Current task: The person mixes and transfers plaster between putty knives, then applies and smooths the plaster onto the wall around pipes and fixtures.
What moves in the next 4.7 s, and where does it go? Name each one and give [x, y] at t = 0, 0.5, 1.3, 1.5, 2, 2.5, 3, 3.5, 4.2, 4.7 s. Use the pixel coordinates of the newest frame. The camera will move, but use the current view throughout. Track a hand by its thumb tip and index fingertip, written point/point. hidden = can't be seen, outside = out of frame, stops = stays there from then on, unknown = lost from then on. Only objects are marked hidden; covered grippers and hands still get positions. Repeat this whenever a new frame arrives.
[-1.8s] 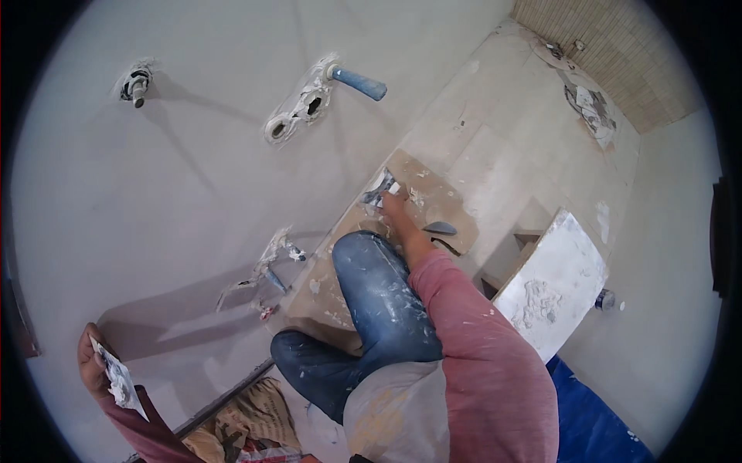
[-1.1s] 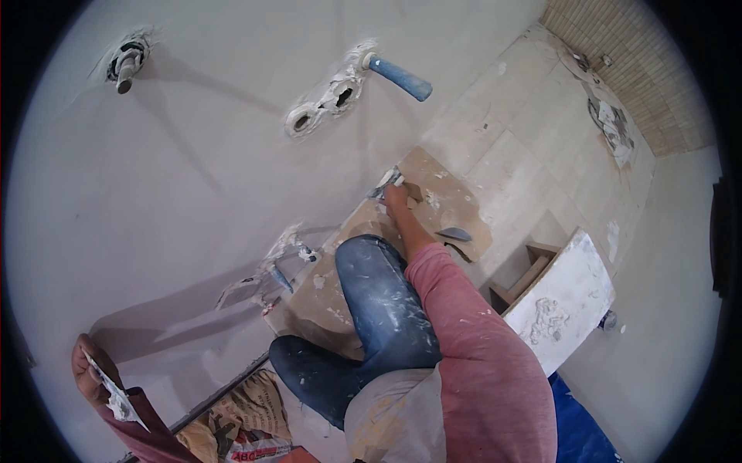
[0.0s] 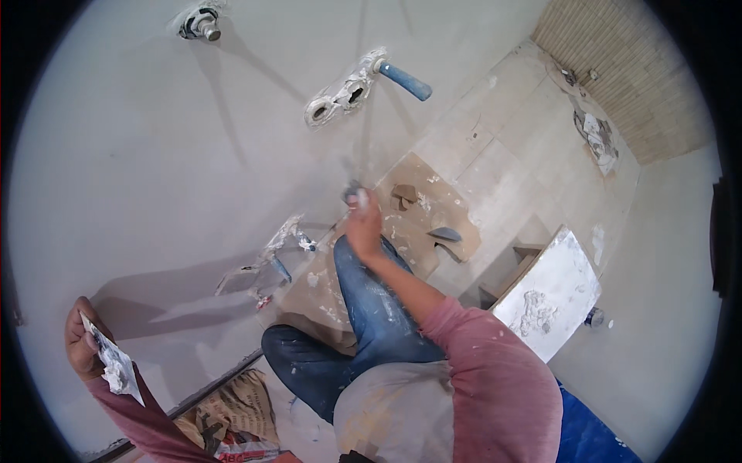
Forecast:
metal putty knife blade: [114, 362] [106, 374] [113, 365] [114, 364] [112, 364] [107, 364] [109, 370] [105, 383] stops
metal putty knife blade: [355, 193] [385, 191] [385, 165] [358, 147] [397, 176] [405, 167] [376, 170] [392, 175] [396, 183] [401, 158]
left hand: [87, 332]/[89, 319] [82, 340]/[81, 326] [85, 338]/[87, 327] [88, 334]/[92, 322] [87, 335]/[89, 325] [83, 336]/[84, 325] [84, 338]/[84, 323] [84, 345]/[83, 334] [82, 342]/[82, 334] [82, 348]/[83, 337]
right hand: [357, 196]/[363, 186] [389, 186]/[388, 191] [385, 165]/[387, 166] [354, 159]/[365, 149] [396, 175]/[395, 177] [402, 162]/[398, 166] [375, 172]/[382, 170] [399, 165]/[394, 169] [393, 181]/[394, 182] [395, 155]/[394, 161]

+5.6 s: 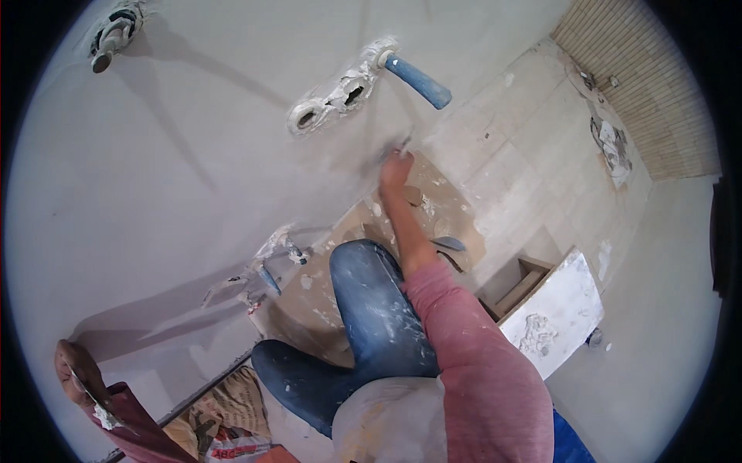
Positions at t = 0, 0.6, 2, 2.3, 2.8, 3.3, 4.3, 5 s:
metal putty knife blade: [100, 410] [100, 406] [101, 402] [104, 395] [103, 384] [106, 390] stops
metal putty knife blade: [399, 148] [397, 176] [410, 151] [354, 151] [353, 152] [334, 178] [399, 177] [386, 153]
left hand: [74, 379]/[73, 364] [75, 374]/[73, 360] [75, 383]/[76, 366] [76, 369]/[76, 352] [76, 362]/[77, 347] [76, 368]/[77, 352] stops
right hand: [394, 149]/[399, 148] [401, 168]/[393, 171] [413, 141]/[403, 143] [346, 161]/[371, 136] [348, 180]/[339, 155] [350, 197]/[330, 180] [404, 170]/[398, 168] [388, 151]/[382, 152]

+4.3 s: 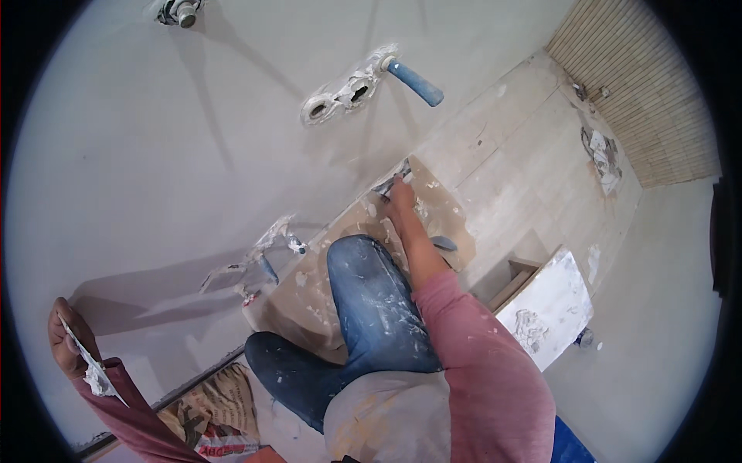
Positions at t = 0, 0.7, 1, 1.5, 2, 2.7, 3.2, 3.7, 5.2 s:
metal putty knife blade: [94, 368] [97, 367] [98, 356] [95, 363] [99, 371] [96, 362] [97, 362] [97, 353] [282, 339]
metal putty knife blade: [393, 179] [382, 156] [307, 168] [404, 173] [407, 153] [386, 172] [386, 180] [309, 186] [351, 311]
left hand: [68, 336]/[70, 323] [68, 338]/[69, 324] [70, 332]/[73, 315] [70, 336]/[71, 322] [71, 339]/[74, 328] [69, 334]/[71, 320] [70, 334]/[70, 320] [72, 333]/[74, 316] [250, 336]/[255, 316]
right hand: [398, 173]/[393, 171] [384, 154]/[378, 156] [295, 179]/[324, 149] [411, 166]/[404, 167] [416, 143]/[409, 144] [387, 176]/[388, 171] [391, 172]/[384, 172] [301, 202]/[317, 178] [400, 330]/[351, 338]

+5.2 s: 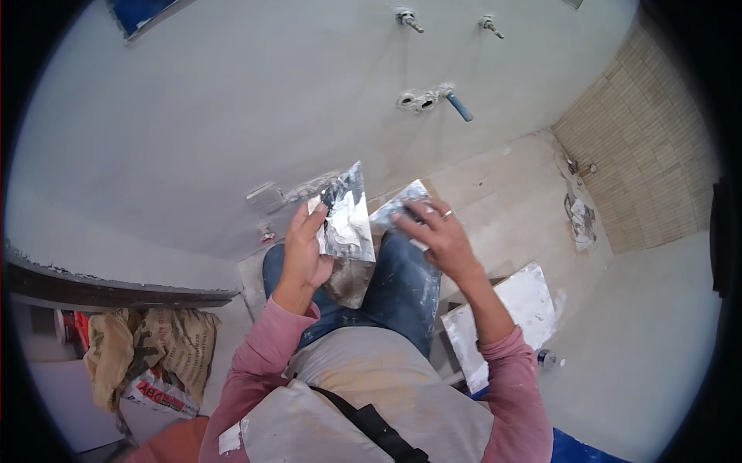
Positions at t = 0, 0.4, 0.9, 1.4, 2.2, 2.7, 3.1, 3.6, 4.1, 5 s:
metal putty knife blade: [344, 215] [348, 227] [343, 206] [312, 225] [328, 232] [326, 243] [318, 235] [312, 244] [300, 235] [320, 249]
metal putty knife blade: [401, 206] [377, 243] [353, 226] [355, 229] [354, 225] [344, 258] [348, 262] [338, 264] [335, 255] [339, 262]
left hand: [322, 204]/[331, 193] [337, 209]/[350, 200] [330, 195]/[340, 190] [291, 214]/[296, 205] [316, 208]/[316, 203] [325, 223]/[324, 230] [309, 216]/[313, 216] [293, 249]/[298, 239] [279, 244]/[277, 232] [304, 232]/[316, 223]
right hand: [424, 237]/[400, 219] [405, 270]/[372, 265] [372, 255]/[343, 242] [389, 250]/[357, 230] [371, 236]/[356, 219] [340, 255]/[337, 253] [354, 257]/[344, 255] [345, 270]/[330, 245] [342, 261]/[333, 233] [365, 281]/[335, 283]

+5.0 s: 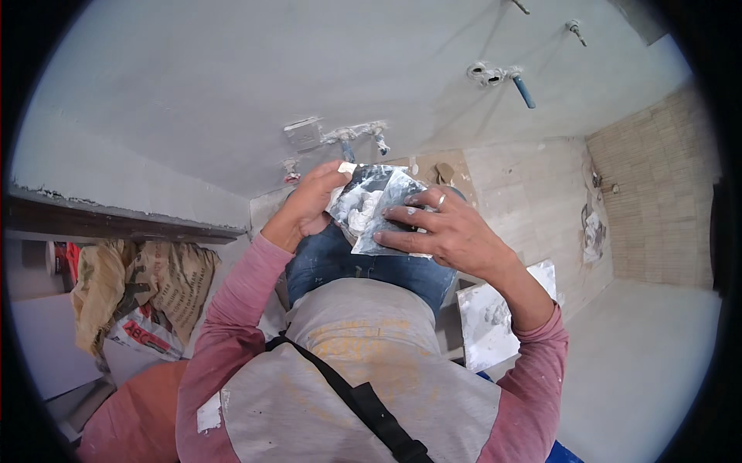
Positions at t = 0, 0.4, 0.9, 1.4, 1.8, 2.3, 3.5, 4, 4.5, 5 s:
metal putty knife blade: [363, 197] [327, 162] [268, 80] [260, 91] [246, 94] [244, 91] [247, 89] [253, 89] [265, 88] [261, 86]
metal putty knife blade: [393, 215] [419, 208] [429, 169] [412, 169] [403, 166] [406, 166] [408, 165] [413, 163] [424, 118] [404, 173]
left hand: [349, 176]/[363, 168] [314, 139]/[326, 133] [283, 33]/[284, 41] [275, 47]/[257, 54] [260, 48]/[238, 60] [258, 46]/[238, 58] [262, 46]/[243, 55] [263, 46]/[245, 58] [276, 45]/[256, 56] [275, 42]/[252, 53]
right hand: [416, 241]/[385, 237] [438, 230]/[422, 216] [436, 172]/[434, 169] [415, 168]/[415, 170] [409, 164]/[412, 167] [409, 164]/[408, 166] [412, 164]/[409, 165] [417, 158]/[414, 160] [422, 120]/[431, 121] [409, 172]/[406, 174]

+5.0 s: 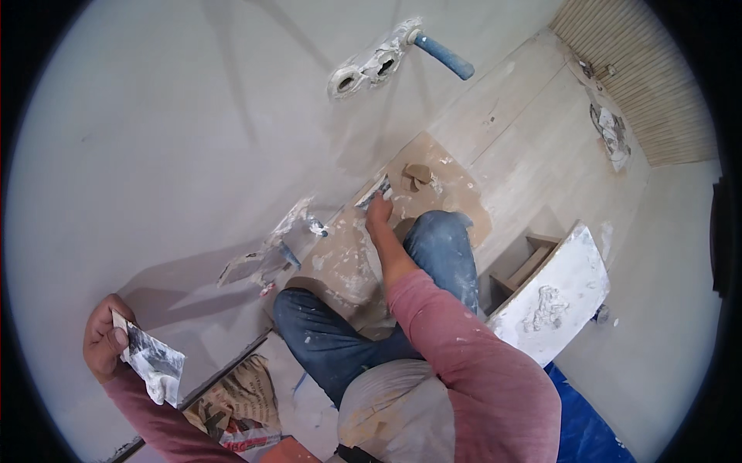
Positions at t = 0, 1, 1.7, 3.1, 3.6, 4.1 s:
metal putty knife blade: [374, 193] [361, 196] [361, 192] [362, 190] [357, 179] [353, 192]
right hand: [378, 191]/[377, 192] [361, 193]/[368, 191] [363, 183]/[359, 186] [368, 178]/[367, 179] [366, 172]/[365, 172] [344, 195]/[353, 181]

